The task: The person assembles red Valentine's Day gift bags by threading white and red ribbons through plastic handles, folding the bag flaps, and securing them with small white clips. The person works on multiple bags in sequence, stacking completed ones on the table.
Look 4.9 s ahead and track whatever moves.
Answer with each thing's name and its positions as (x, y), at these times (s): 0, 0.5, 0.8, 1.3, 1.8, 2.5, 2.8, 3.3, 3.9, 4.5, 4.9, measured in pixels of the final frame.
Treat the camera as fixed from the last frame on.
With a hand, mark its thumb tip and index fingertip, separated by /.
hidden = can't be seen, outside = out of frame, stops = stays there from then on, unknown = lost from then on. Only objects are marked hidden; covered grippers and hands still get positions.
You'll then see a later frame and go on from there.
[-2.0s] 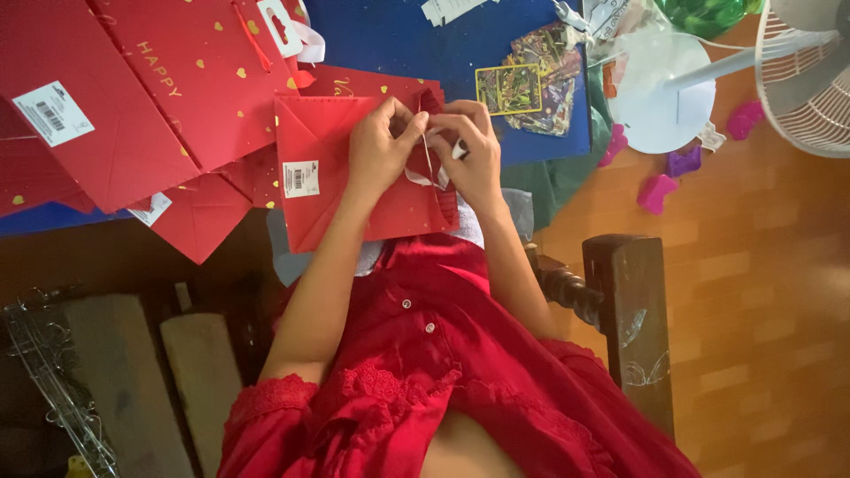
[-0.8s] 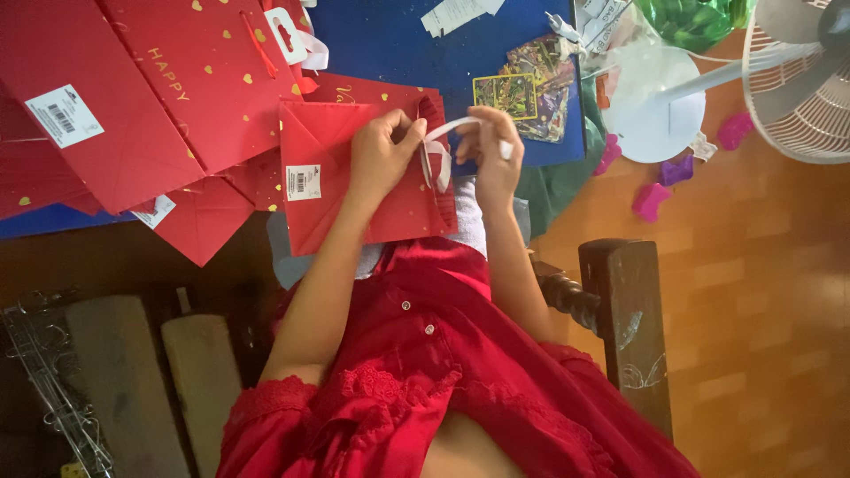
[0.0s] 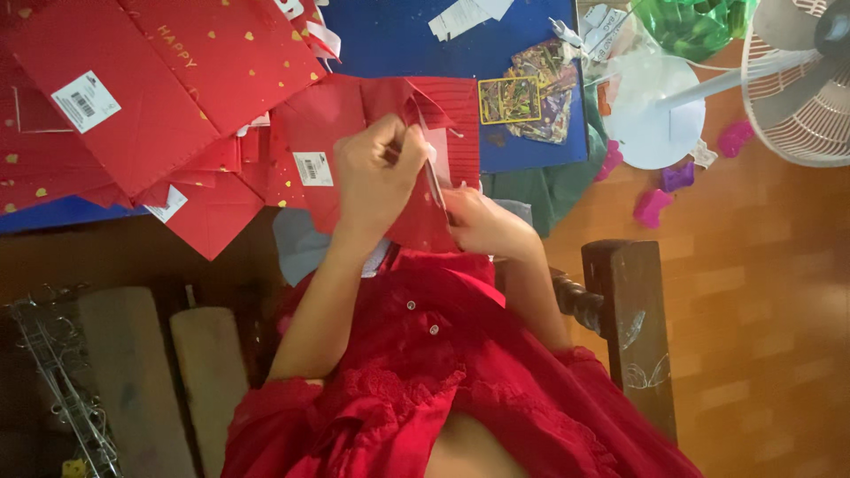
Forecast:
red gift bag with white ribbon: (392, 170) (398, 156) (405, 177) (384, 169) (391, 223) (384, 216) (398, 224) (402, 223) (401, 217) (389, 237) (410, 230)
red Happy Valentine's Day gift bag with red ribbon: (357, 138) (357, 138) (357, 138) (357, 138) (357, 138) (357, 138) (357, 138) (357, 138) (357, 138) (357, 132) (437, 152)
left hand: (416, 126)/(404, 155) (411, 131)/(406, 161) (400, 148)/(388, 180) (357, 149)/(356, 182) (289, 148)/(317, 179) (349, 137)/(345, 104) (385, 178)/(384, 159) (379, 234)/(377, 218) (367, 218)/(383, 196) (353, 242)/(367, 232) (370, 239)/(384, 219)
right hand: (441, 224)/(418, 207) (475, 172)/(460, 149) (496, 172)/(495, 155) (441, 202)/(460, 144) (456, 220)/(444, 206) (458, 176)/(443, 175) (501, 140)/(469, 143) (471, 140)/(439, 146) (463, 160)/(444, 152) (421, 180)/(437, 189) (528, 172)/(530, 159)

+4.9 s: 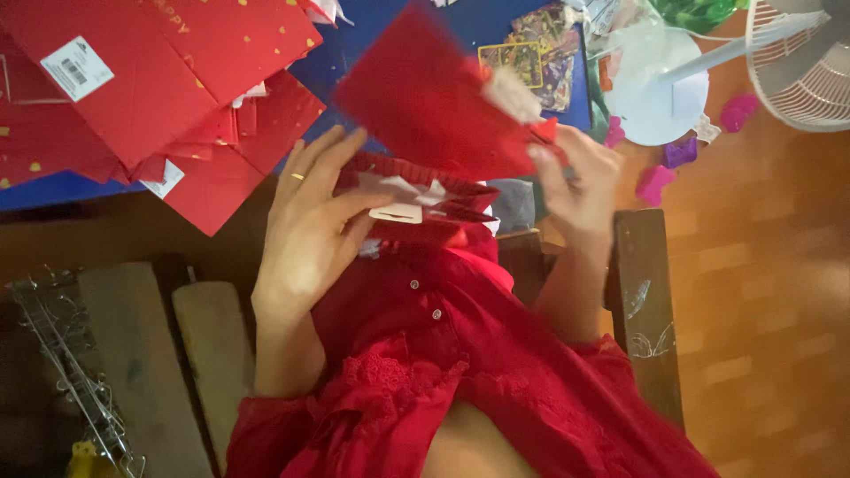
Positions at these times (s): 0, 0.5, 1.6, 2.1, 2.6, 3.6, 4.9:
red gift bag with white ribbon: (412, 206) (418, 197) (408, 202) (423, 214) (435, 211) (435, 220) (423, 168)
red Happy Valentine's Day gift bag with red ribbon: (438, 104) (411, 128) (386, 134) (404, 132) (411, 129) (413, 124) (410, 106)
left hand: (370, 216)/(385, 194) (390, 185)/(402, 168) (380, 197)/(380, 195) (399, 201)/(398, 191) (404, 195)/(409, 180) (412, 193)/(416, 169) (405, 154)/(394, 130)
right hand: (535, 143)/(537, 129) (474, 138)/(474, 110) (436, 220)/(457, 162) (441, 179)/(464, 122) (466, 159)/(479, 127) (446, 179)/(446, 142) (461, 158)/(461, 103)

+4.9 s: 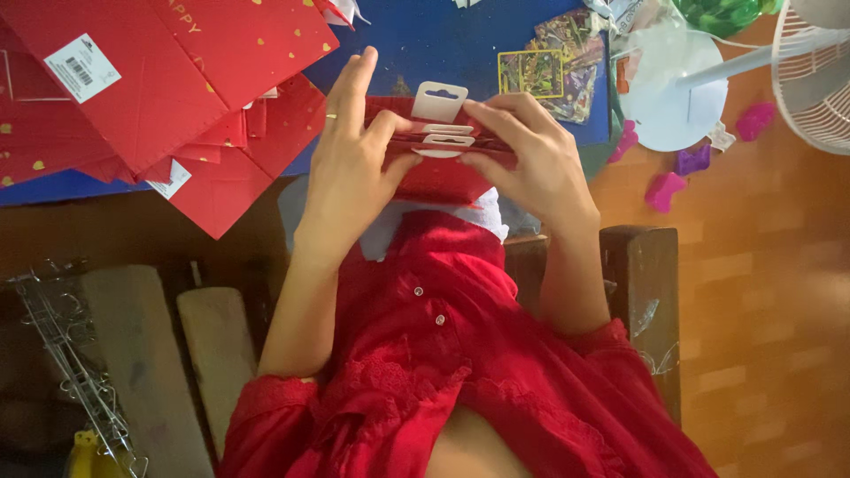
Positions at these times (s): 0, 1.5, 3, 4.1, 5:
red gift bag with white ribbon: (432, 170) (403, 192) (398, 190) (394, 219) (396, 269)
red Happy Valentine's Day gift bag with red ribbon: (425, 117) (396, 160) (396, 159) (391, 205) (388, 256)
red gold-heart gift bag with red ribbon and barcode: (162, 56) (161, 51) (420, 117) (422, 173) (418, 179)
left hand: (414, 155)/(403, 130) (284, 52)/outside (359, 99)/(364, 87) (388, 128)/(377, 114) (373, 101)/(371, 84)
right hand: (471, 160)/(474, 104) (456, 182)/(432, 162) (456, 188)/(440, 145) (449, 224)/(434, 203) (458, 265)/(426, 251)

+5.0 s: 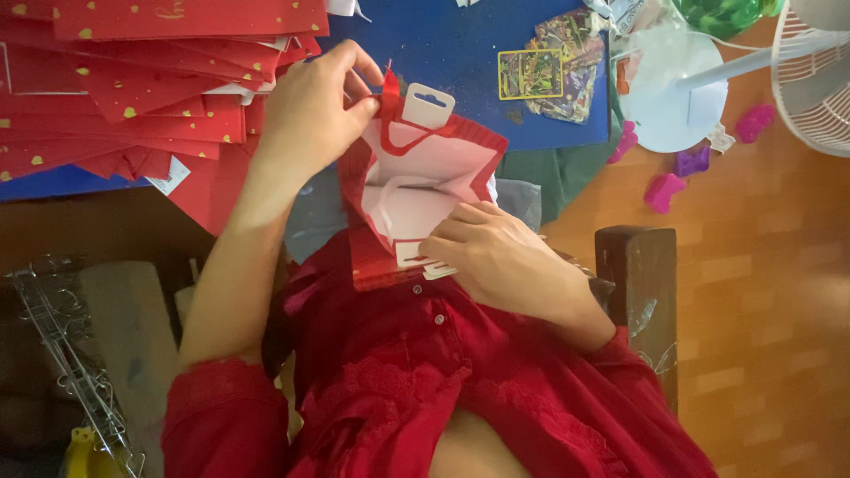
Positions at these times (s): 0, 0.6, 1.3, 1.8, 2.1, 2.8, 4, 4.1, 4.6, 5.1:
red gift bag with white ribbon: (396, 270) (401, 228) (400, 209) (402, 189) (401, 187) (401, 210) (403, 207) (403, 213) (403, 274) (404, 256)
red Happy Valentine's Day gift bag with red ribbon: (388, 256) (391, 219) (396, 186) (399, 163) (398, 161) (396, 193) (399, 188) (398, 198) (399, 259) hidden
red gold-heart gift bag with red ribbon and barcode: (418, 179) (422, 171) (421, 148) (399, 151) (398, 150) (400, 179) (399, 173) (398, 186) (399, 249) hidden
red gold-heart gift bag with white ribbon and striped rim: (189, 13) (189, 13) (189, 13) (189, 13) (186, 8) (410, 74) (431, 125) (424, 124) (420, 187) (423, 152)
left hand: (374, 102)/(372, 85) (401, 128)/(407, 116) (367, 121)/(385, 118) (375, 87)/(367, 71) (324, 45)/outside (302, 22)/(284, 56) (396, 109)/(394, 103) (375, 95)/(359, 104) (367, 91)/(363, 59) (441, 215)/(434, 202)
right hand: (458, 266)/(426, 252) (455, 229)/(435, 212) (447, 198)/(444, 164) (448, 170)/(443, 150) (444, 170)/(441, 152) (449, 204)/(445, 184) (449, 202)/(441, 180) (439, 212)/(437, 193) (461, 269)/(448, 255) (451, 253)/(441, 230)

